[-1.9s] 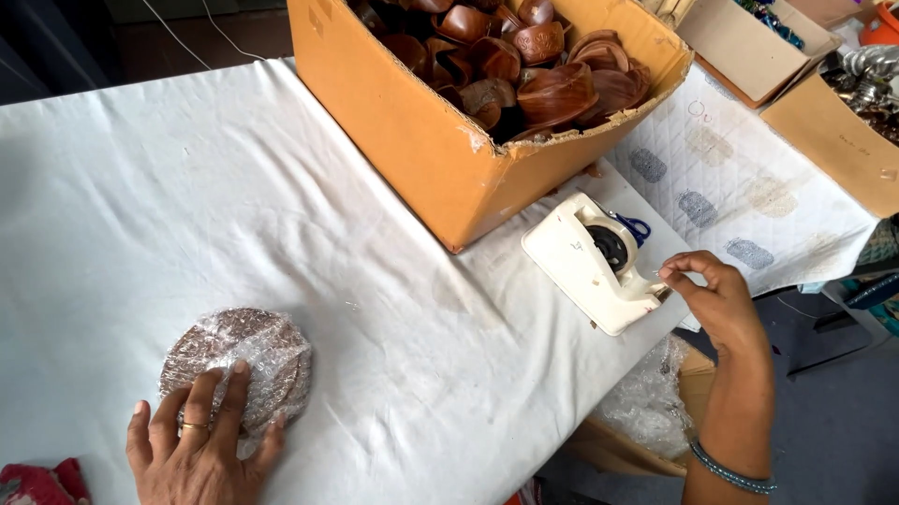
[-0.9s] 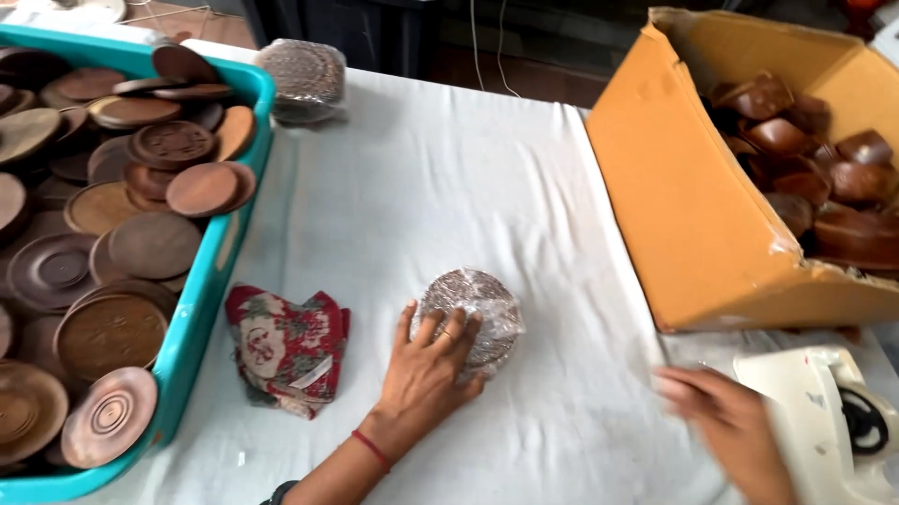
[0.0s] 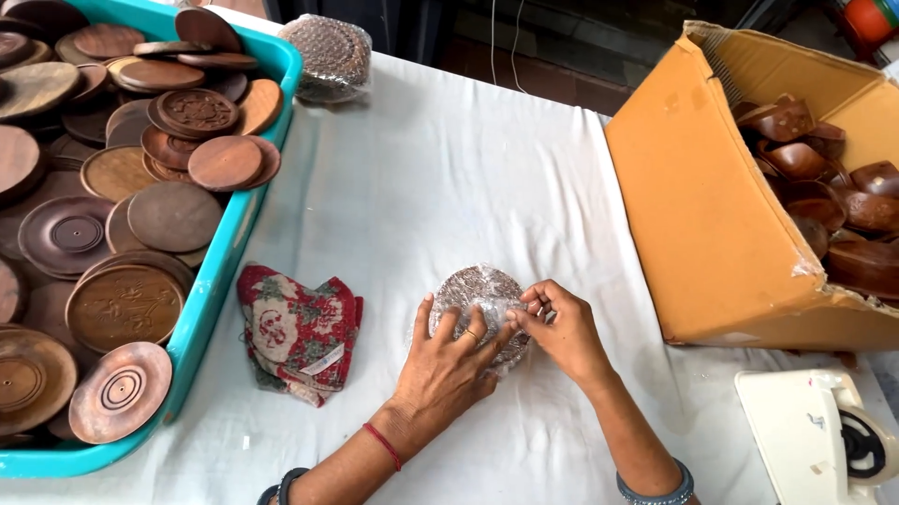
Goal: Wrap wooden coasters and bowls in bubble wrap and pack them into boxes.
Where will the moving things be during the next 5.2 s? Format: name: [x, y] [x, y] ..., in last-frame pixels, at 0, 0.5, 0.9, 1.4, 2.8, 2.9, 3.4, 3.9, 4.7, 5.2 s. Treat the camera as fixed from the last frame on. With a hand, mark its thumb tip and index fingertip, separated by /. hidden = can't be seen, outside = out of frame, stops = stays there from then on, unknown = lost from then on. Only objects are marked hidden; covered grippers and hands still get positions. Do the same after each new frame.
strip of clear tape: [517, 309] [494, 303] [489, 301] hidden hidden hidden hidden hidden hidden hidden
left hand: [492, 380]/[513, 326] [495, 380]/[510, 327] [495, 382]/[508, 328] [497, 381]/[512, 327] [496, 381]/[506, 331] [495, 381]/[505, 331] [475, 336]/[468, 296] [438, 426]/[406, 332] [392, 379]/[380, 332] [468, 394]/[473, 365]
right hand: [513, 313]/[524, 303] [497, 299]/[492, 298] [490, 300]/[490, 301] [484, 297]/[491, 264] [528, 317]/[546, 287] [540, 323]/[543, 297] [518, 336]/[501, 312] [517, 335]/[495, 310] stops

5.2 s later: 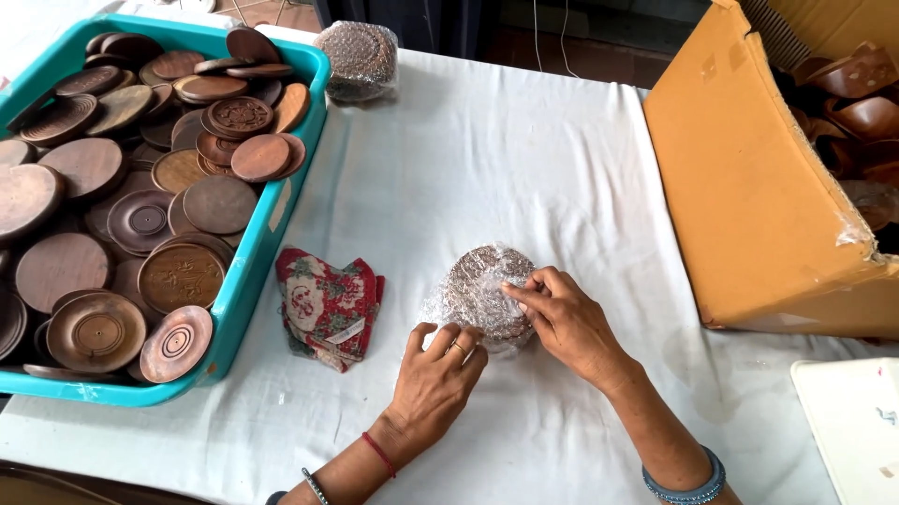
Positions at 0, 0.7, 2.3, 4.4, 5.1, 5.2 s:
left hand: [475, 371]/[479, 343] [488, 326]/[488, 315] [511, 335]/[524, 302] [487, 320]/[502, 304] stops
right hand: [523, 310]/[502, 288] [507, 355]/[501, 291] [640, 317]/[629, 298] unknown

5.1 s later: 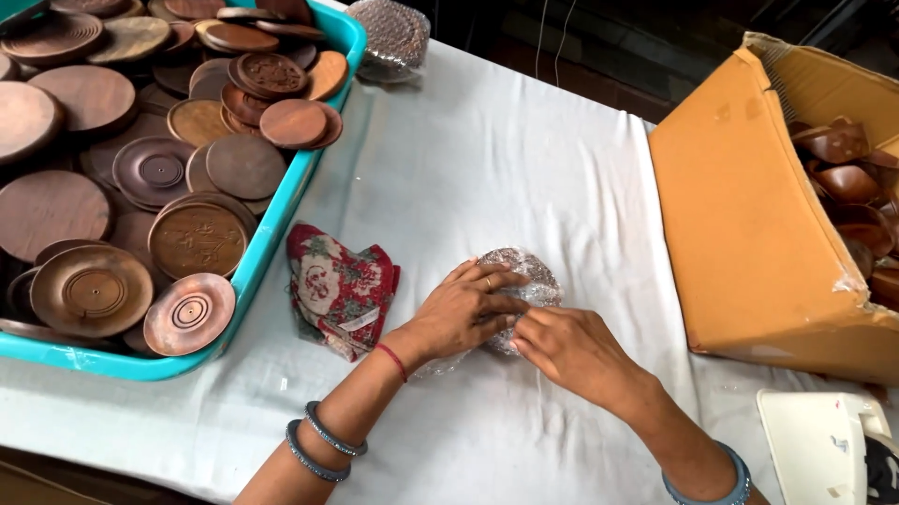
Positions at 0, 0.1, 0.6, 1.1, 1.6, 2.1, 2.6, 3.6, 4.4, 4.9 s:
left hand: [516, 326]/[526, 311] [515, 327]/[525, 312] [524, 359]/[527, 320] [521, 346]/[526, 316] [520, 344]/[530, 312] [505, 341]/[504, 272] [442, 357]/[449, 302] [541, 284]/[562, 245] [516, 306]/[519, 293] [527, 315]/[525, 259]
right hand: [516, 348]/[530, 342] [514, 343]/[529, 336] [523, 337]/[534, 339] [525, 325]/[539, 305] [566, 297]/[570, 281] [518, 323]/[524, 269] [522, 322]/[504, 295] [507, 310]/[533, 273] [518, 309]/[522, 297] [528, 280]/[537, 291]

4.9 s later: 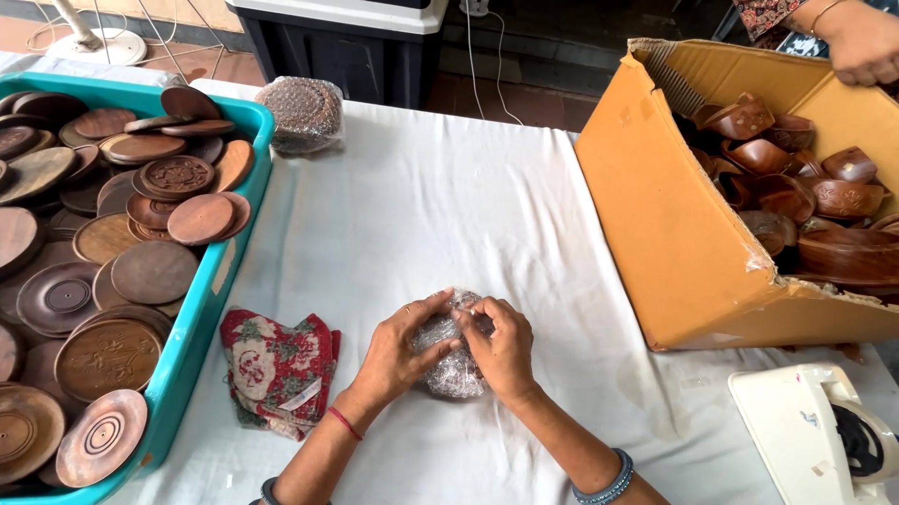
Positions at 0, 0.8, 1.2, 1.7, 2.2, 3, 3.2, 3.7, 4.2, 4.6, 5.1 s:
bubble-wrapped stack of wooden coasters: [454, 344] [459, 343] [453, 345] [443, 338] [442, 337] [443, 340] [440, 339] [435, 339] [429, 338] [423, 336] [445, 335]
strip of clear tape: hidden hidden hidden hidden hidden hidden hidden outside outside outside [682, 460]
left hand: [459, 347]/[449, 292] [450, 343]/[454, 330] [448, 347]/[455, 319] [457, 361]/[455, 329] [467, 376]/[460, 329] [468, 380]/[458, 337] [463, 381]/[455, 338] [455, 375]/[446, 339] [444, 379]/[438, 339] [429, 384]/[431, 332] [456, 345]/[449, 306]
right hand: [458, 312]/[470, 320] [487, 316]/[480, 311] [466, 338]/[464, 312] [463, 338]/[461, 329] [469, 334]/[457, 324] [833, 444]/[836, 429] outside outside outside outside [804, 483]/[801, 489]

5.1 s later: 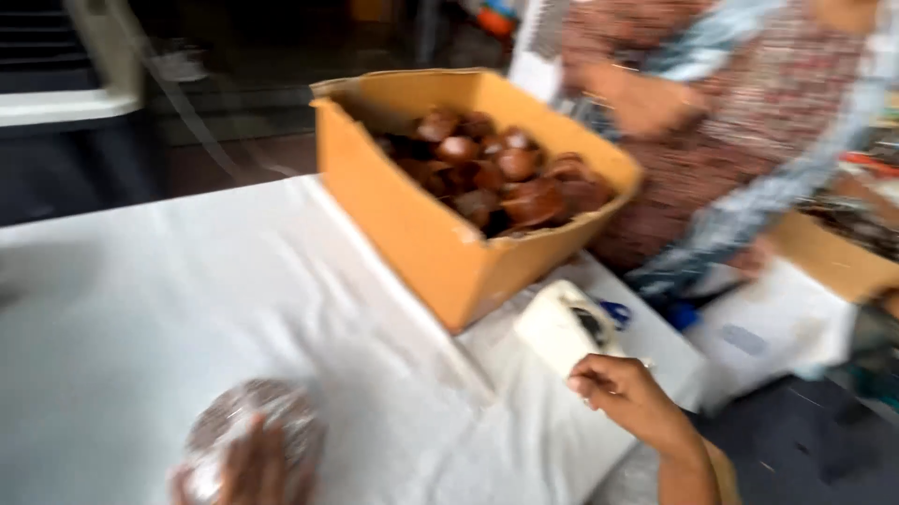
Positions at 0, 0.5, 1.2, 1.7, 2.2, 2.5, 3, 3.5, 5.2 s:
strip of clear tape: [508, 414] [265, 413] [249, 420] [251, 414] hidden hidden hidden hidden hidden
left hand: [271, 448]/[250, 409] [312, 468]/[295, 424] [313, 466]/[274, 439] [234, 464]/[215, 423] [240, 463]/[221, 424] [235, 460]/[222, 424] [225, 464]/[218, 431] [228, 471]/[226, 439] [150, 465]/[178, 438]
right hand: [575, 380]/[577, 384] [260, 410]/[271, 415] [246, 417]/[267, 419] [254, 413]/[268, 412] [266, 422]/[276, 392] [280, 409]/[289, 391] [280, 425]/[284, 404] [343, 419]/[332, 404] [632, 380]/[628, 386]

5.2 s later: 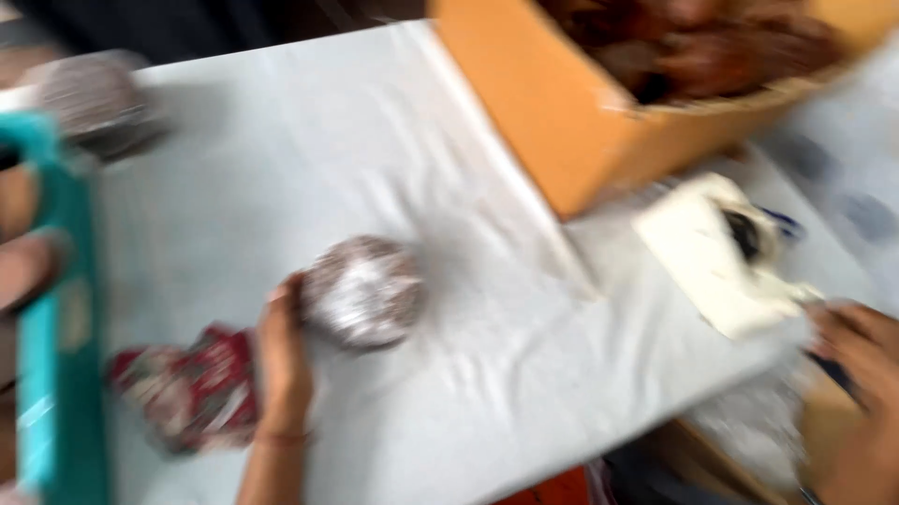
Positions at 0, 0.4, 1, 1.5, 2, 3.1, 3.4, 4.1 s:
left hand: [277, 295]/[298, 276] [281, 287]/[306, 271] [382, 318]/[328, 255] [387, 323]/[330, 255] [388, 322]/[330, 254] [281, 284]/[318, 306] [271, 289]/[297, 287] [275, 294]/[340, 268]
right hand: [780, 310]/[770, 315] [649, 270]/[645, 268] [349, 298]/[366, 304] [360, 300]/[384, 285] [413, 260]/[434, 262] [414, 246]/[419, 243] [393, 273]/[393, 239] [384, 331]/[349, 326]

